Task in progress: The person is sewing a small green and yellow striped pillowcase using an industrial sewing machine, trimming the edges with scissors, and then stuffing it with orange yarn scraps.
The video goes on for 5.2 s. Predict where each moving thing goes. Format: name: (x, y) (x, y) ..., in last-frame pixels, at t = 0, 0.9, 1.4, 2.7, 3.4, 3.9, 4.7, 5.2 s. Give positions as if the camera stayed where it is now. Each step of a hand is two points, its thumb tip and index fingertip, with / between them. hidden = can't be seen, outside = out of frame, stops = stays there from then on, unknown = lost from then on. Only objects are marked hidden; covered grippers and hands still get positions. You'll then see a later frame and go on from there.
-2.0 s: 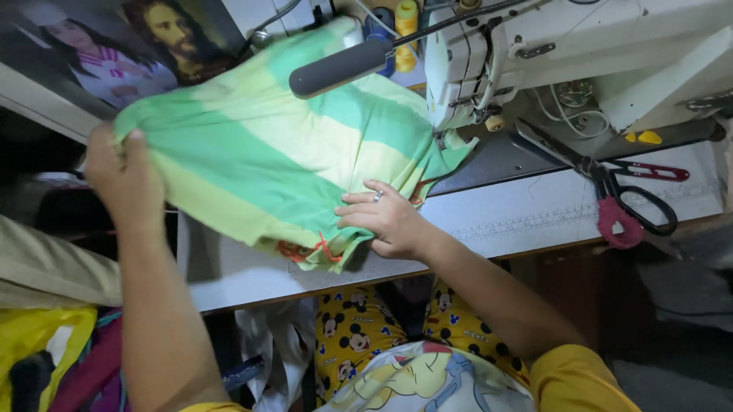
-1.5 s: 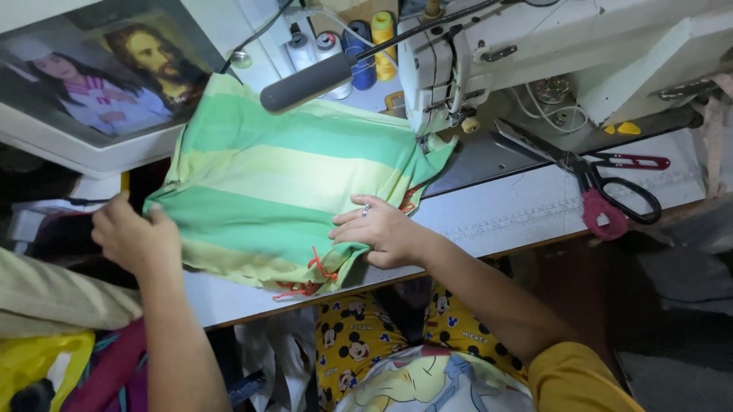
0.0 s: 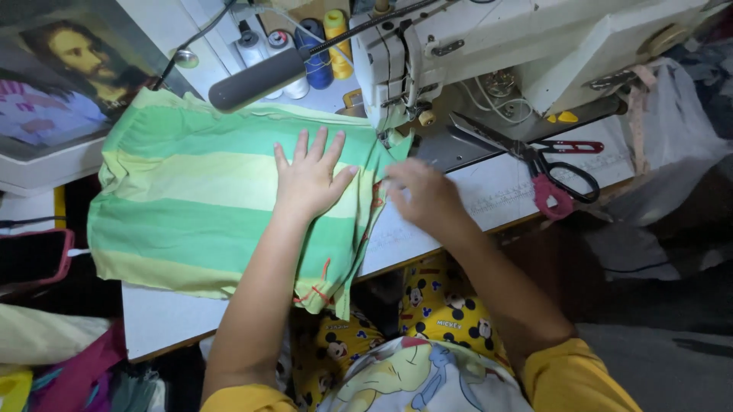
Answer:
left hand: (353, 170)/(343, 136) (355, 168)/(354, 147) (353, 177)/(352, 150) (351, 193)/(358, 160) (351, 194)/(357, 164) (406, 204)/(427, 187) (418, 210)/(416, 212) (412, 209)/(417, 208)
right hand: (395, 190)/(384, 173) (381, 138)/(382, 135) (403, 139)/(403, 141) (388, 139)/(392, 138) (405, 172)/(411, 180) (413, 216)/(409, 221) (470, 185)/(469, 167) (463, 240)/(466, 241)

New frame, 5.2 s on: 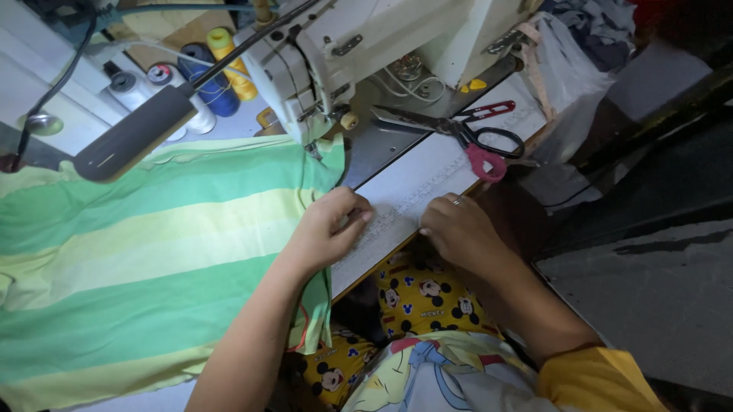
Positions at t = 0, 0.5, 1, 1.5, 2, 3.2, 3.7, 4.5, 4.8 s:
left hand: (367, 215)/(372, 212) (363, 213)/(367, 210) (366, 218)/(369, 217) (370, 227)/(372, 227) (369, 228)/(373, 228) (372, 223)/(374, 225) (368, 217)/(369, 220) stops
right hand: (425, 227)/(428, 228) (477, 167)/(478, 147) (471, 151)/(474, 132) (475, 113)/(467, 106) (447, 116)/(444, 121) (467, 222)/(470, 221) (499, 166)/(495, 162) (439, 113)/(429, 106) (441, 117)/(437, 120)

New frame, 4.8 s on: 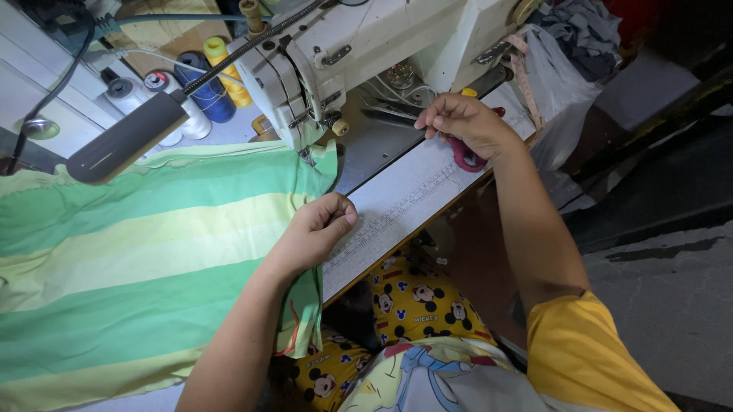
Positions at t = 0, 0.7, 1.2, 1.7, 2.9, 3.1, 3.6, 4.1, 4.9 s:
large scissors with pink and black handles: (441, 128) (441, 128) (441, 128) (441, 128) (461, 155) (465, 153) (532, 149) (416, 176) (553, 137)
left hand: (354, 218)/(355, 220) (355, 217)/(356, 220) (353, 215)/(354, 218) (352, 212)/(353, 216) (322, 185)/(324, 192) (320, 183)/(320, 191) (289, 170)/(295, 170) (309, 184)/(313, 184) (325, 198)/(321, 202)
right hand: (429, 120)/(426, 124) (437, 128)/(434, 128) (445, 164)/(440, 165) (457, 187)/(445, 191) (502, 192)/(501, 176) (500, 197)/(506, 187) (507, 168)/(529, 169) (466, 211)/(457, 187) (604, 196)/(602, 159)

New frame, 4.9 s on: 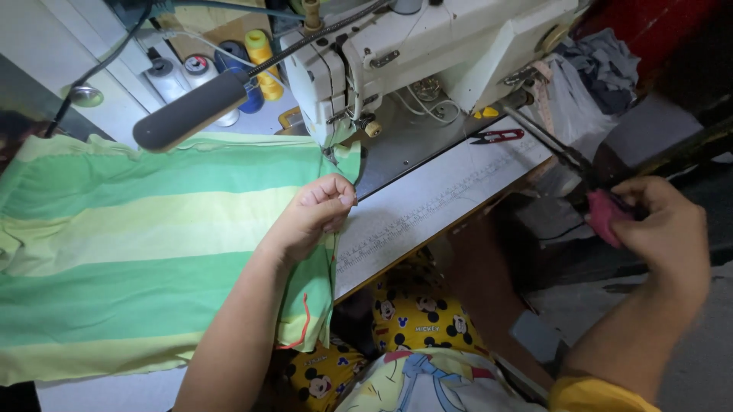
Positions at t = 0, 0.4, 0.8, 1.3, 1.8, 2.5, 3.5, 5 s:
large scissors with pink and black handles: (578, 164) (492, 166) (474, 147) stops
left hand: (353, 200)/(347, 203) (367, 216)/(367, 217) (399, 255)/(398, 253) (335, 237)/(342, 237) (331, 178)/(328, 159) (386, 270)/(400, 278) (318, 181)/(327, 180) (246, 288)/(257, 285)
right hand: (620, 226)/(620, 190) (525, 199)/(518, 174) (496, 158)/(489, 151) (349, 220)/(344, 221) (365, 243)/(357, 257) (421, 403)/outside (371, 296)/(367, 305) (512, 141)/(505, 138)

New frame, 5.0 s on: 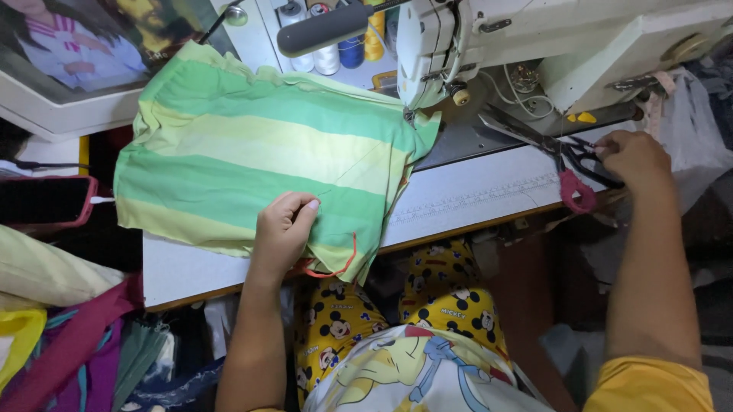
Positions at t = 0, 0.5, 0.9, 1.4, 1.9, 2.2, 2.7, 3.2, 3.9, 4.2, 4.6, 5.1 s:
small red thread snips: (590, 149) (591, 152) (605, 140) (440, 172) (372, 159) (387, 161) (401, 185) (402, 194) (403, 210) (357, 188) (431, 151) (499, 156)
left hand: (313, 205)/(321, 207) (314, 207)/(320, 207) (318, 207)/(324, 209) (317, 205)/(322, 204) (318, 204)/(324, 203) (320, 207)/(325, 208) (311, 205)/(318, 208) (350, 216)/(353, 210) (304, 247)/(312, 254) (309, 251)/(317, 253) (286, 255)/(292, 238) (423, 237)/(431, 224)
right hand: (604, 152)/(598, 148) (603, 150)/(594, 150) (609, 142)/(613, 143) (431, 181)/(439, 166) (375, 163)/(386, 164) (375, 177)/(391, 154) (414, 184)/(400, 182) (335, 271)/(317, 271) (404, 220)/(406, 205) (369, 184)/(378, 196) (424, 162)/(436, 145) (425, 249)/(403, 191)

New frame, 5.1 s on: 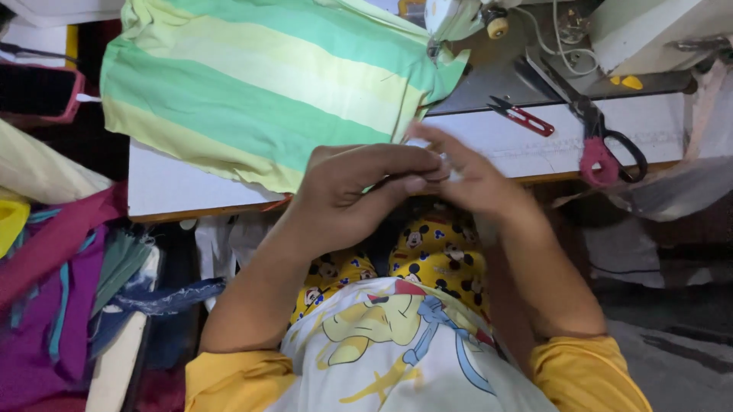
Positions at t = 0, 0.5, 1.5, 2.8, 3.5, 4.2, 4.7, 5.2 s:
green and yellow striped pillowcase: (275, 80) (275, 80) (275, 80) (275, 80) (279, 86) (293, 80) (297, 74) (276, 88)
orange yarn scraps: (328, 205) (328, 205) (328, 205) (328, 205) (328, 205) (328, 205) (300, 169) (300, 167)
left hand: (424, 172)/(436, 157) (507, 133)/(514, 129) (425, 256)/(447, 241) (372, 375)/(415, 370) (305, 197)/(309, 195) (276, 78)/(265, 97) (267, 71)/(258, 83) (296, 209)/(279, 191)
right hand: (425, 197)/(411, 130) (602, 82)/(583, 87) (466, 164)/(479, 132) (407, 173)/(406, 168) (353, 187)/(359, 189) (342, 157)/(341, 153) (322, 147)/(316, 153) (334, 150)/(314, 145)

